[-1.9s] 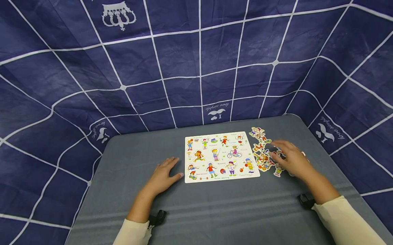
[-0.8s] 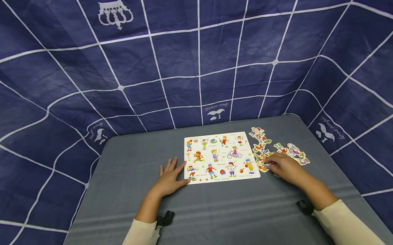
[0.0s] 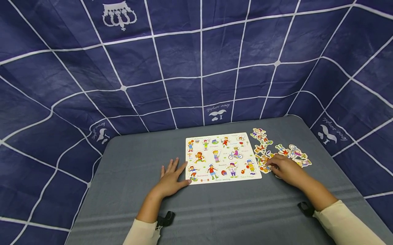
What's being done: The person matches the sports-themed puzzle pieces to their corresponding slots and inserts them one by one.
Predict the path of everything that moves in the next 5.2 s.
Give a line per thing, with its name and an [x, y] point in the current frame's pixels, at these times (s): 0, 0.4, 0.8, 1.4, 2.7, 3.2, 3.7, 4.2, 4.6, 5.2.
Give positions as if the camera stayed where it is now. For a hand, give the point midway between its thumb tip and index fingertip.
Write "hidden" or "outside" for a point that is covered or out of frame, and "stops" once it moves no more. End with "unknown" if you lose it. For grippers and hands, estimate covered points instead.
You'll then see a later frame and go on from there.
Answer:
basketball player puzzle piece: [266, 167] [267, 168] [267, 166] [264, 162] [250, 157] [240, 155] [230, 154] [222, 153] [216, 152] [207, 149]
right hand: [269, 168] [270, 169] [270, 168] [266, 165] [248, 158] [238, 156] [228, 155] [219, 154] [212, 153] [203, 150]

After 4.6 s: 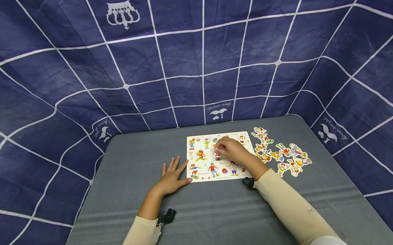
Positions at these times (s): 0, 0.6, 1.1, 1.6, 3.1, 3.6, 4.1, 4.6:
basketball player puzzle piece: [217, 150] [208, 148] [200, 147] [194, 145] stops
right hand: [213, 152] [204, 149] [198, 147] [192, 147] [189, 145] [191, 142] [193, 137] [197, 137]

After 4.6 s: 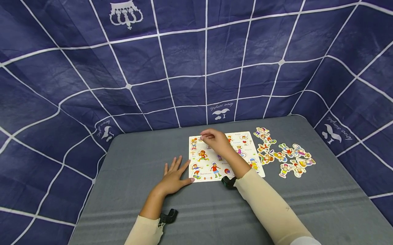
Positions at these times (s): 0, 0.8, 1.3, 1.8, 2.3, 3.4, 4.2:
right hand: [199, 137] [220, 137] [231, 141] [246, 143] [258, 147] [266, 158] [266, 160]

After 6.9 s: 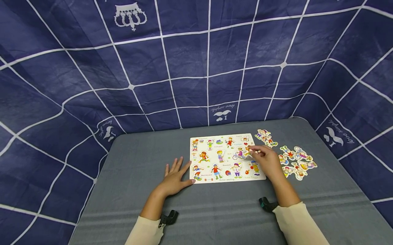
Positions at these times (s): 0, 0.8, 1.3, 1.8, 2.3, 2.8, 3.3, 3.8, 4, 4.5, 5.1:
runner puzzle piece: [247, 152] [235, 153] [228, 154] [219, 156] [211, 157] [205, 157] stops
right hand: [250, 151] [236, 152] [228, 153] [219, 155] [209, 156] [205, 155] [201, 158] [201, 158] [201, 158] [201, 158] [204, 151]

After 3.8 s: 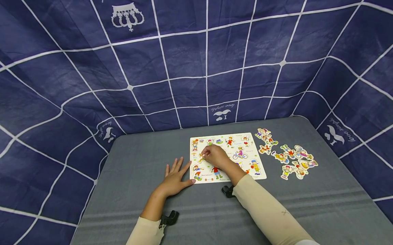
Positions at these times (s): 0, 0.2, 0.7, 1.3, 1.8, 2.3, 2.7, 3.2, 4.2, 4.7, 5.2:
right hand: [201, 158] [201, 158] [201, 158] [204, 151] [206, 148] [214, 146] [222, 144] [234, 143] [258, 146] [265, 146] [265, 149]

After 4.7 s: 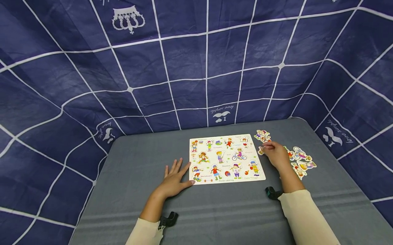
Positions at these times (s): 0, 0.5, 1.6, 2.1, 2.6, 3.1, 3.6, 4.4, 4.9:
soccer player puzzle piece: [266, 148] [266, 148] [265, 148] [261, 146] [254, 144] [249, 145] [242, 145] [232, 142] [230, 143]
right hand: [264, 147] [264, 150] [264, 150] [261, 147] [255, 145] [250, 145] [242, 143] [231, 141] [229, 143]

